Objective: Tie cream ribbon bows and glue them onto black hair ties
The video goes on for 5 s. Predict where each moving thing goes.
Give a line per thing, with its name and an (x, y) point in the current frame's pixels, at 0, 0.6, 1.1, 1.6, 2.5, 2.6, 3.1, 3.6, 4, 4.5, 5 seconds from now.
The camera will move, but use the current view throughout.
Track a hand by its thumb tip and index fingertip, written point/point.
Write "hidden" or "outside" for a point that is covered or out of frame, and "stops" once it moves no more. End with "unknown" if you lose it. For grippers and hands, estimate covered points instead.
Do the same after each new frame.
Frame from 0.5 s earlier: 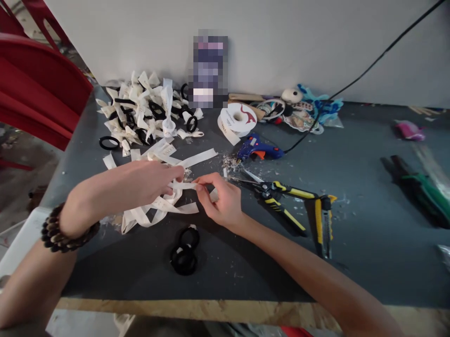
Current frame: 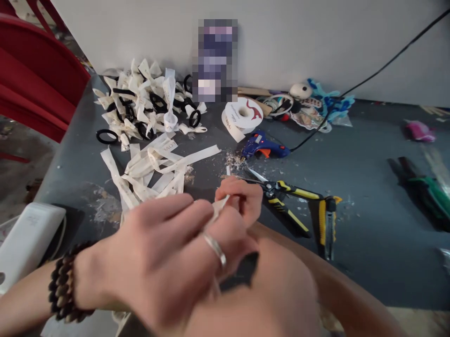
cream ribbon strip: (196, 187) (210, 191) (189, 177) (197, 192) (195, 186) (196, 183) (200, 187) (199, 181) (200, 185) (198, 181) (207, 185)

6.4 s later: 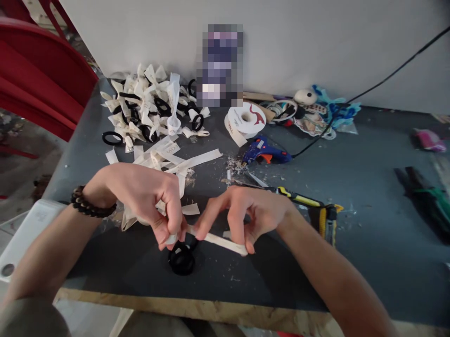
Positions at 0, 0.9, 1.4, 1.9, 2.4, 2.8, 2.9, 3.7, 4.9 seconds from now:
cream ribbon strip: (210, 238) (211, 176) (212, 200) (210, 192) (217, 192) (219, 185) (217, 185) (209, 179) (204, 180)
left hand: (164, 248)/(162, 261) (190, 181)/(194, 176) (200, 190)/(195, 185) (219, 184)/(208, 178) (232, 186)/(217, 183) (225, 195)/(216, 165) (225, 187)/(218, 168) (209, 186)/(201, 176) (209, 189)/(199, 181)
right hand: (253, 269)/(247, 253) (248, 187)/(242, 187) (230, 195)/(228, 190) (222, 184)/(227, 186) (225, 185)/(236, 187) (216, 188)/(243, 184) (221, 180)/(243, 178) (208, 173)/(211, 167) (200, 184)/(206, 176)

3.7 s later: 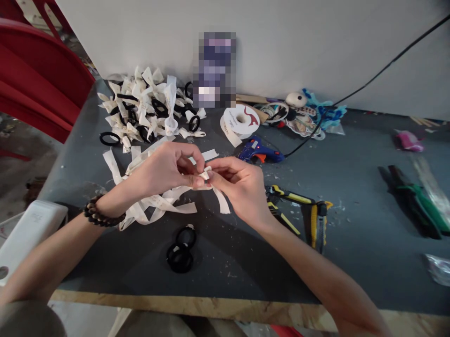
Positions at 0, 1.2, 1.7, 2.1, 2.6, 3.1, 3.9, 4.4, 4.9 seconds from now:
left hand: (206, 185)/(199, 174) (206, 187)/(197, 180) (209, 188)/(198, 183) (211, 184)/(197, 181) (212, 177)/(200, 169) (208, 175)/(205, 171) (210, 177)/(205, 175) (205, 177)/(202, 177) (200, 178)/(200, 178)
right hand: (205, 172)/(208, 167) (197, 182)/(203, 175) (206, 170)/(211, 175) (212, 164)/(216, 171) (215, 163)/(219, 167) (208, 171)/(217, 163) (211, 170)/(215, 169) (206, 174)/(204, 177) (205, 177)/(203, 183)

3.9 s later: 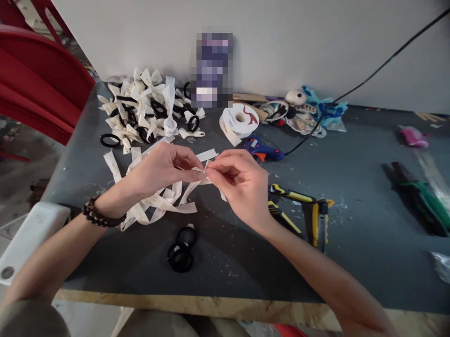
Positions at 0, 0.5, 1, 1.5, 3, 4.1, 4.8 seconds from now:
cream ribbon strip: (204, 174) (201, 176) (203, 181) (203, 178) (208, 160) (204, 163) (204, 173)
left hand: (209, 177)/(204, 176) (204, 177)/(201, 177) (199, 178)/(199, 179) (204, 177)/(201, 179) (202, 154)/(199, 161) (207, 166)/(202, 163) (217, 177)/(210, 174)
right hand: (209, 170)/(213, 170) (205, 174)/(203, 177) (204, 177)/(202, 183) (206, 174)/(206, 179) (221, 155)/(223, 161) (207, 170)/(214, 153) (211, 165)/(212, 172)

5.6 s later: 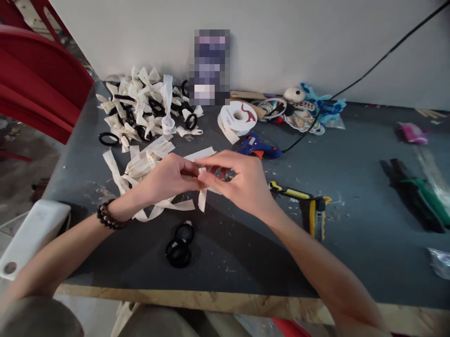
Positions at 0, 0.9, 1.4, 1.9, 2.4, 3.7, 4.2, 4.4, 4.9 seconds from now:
cream ribbon strip: (202, 182) (199, 175) (198, 166) (201, 161) (200, 171) (199, 161) (200, 166) (207, 173) (202, 162)
left hand: (207, 186)/(201, 192) (215, 177)/(209, 175) (210, 164)/(202, 171) (208, 163)/(203, 162) (213, 170)/(202, 178) (205, 153)/(204, 167) (210, 165)/(205, 180) (213, 171)/(203, 188) (207, 163)/(204, 178)
right hand: (201, 172)/(197, 164) (206, 166)/(209, 173) (219, 152)/(215, 155) (216, 149)/(214, 145) (211, 160)/(213, 167) (205, 161)/(208, 165) (210, 160)/(212, 167) (214, 162)/(216, 168) (208, 157)/(207, 155)

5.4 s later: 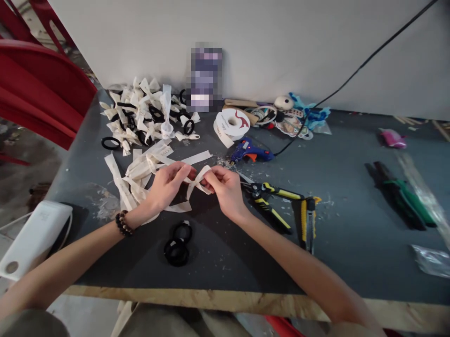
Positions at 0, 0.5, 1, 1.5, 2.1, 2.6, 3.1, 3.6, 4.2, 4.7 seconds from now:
cream ribbon strip: (196, 181) (198, 181) (200, 181) (199, 179) (199, 182) (200, 183) (203, 181) (204, 184) (208, 185) (205, 183)
left hand: (195, 167)/(197, 178) (196, 177)/(196, 181) (205, 185)/(195, 183) (203, 185)/(197, 183) (202, 187)/(193, 183) (202, 184)/(196, 179) (201, 184)/(201, 173) (203, 185)/(199, 178) (206, 190)/(204, 186) (199, 185)/(197, 184)
right hand: (204, 172)/(203, 181) (200, 176)/(201, 186) (201, 179)/(202, 180) (203, 178)/(204, 179) (198, 181)/(200, 178) (201, 178)/(204, 181) (201, 178)/(203, 177) (204, 176)/(206, 176) (202, 180)/(206, 181) (201, 179)/(201, 178)

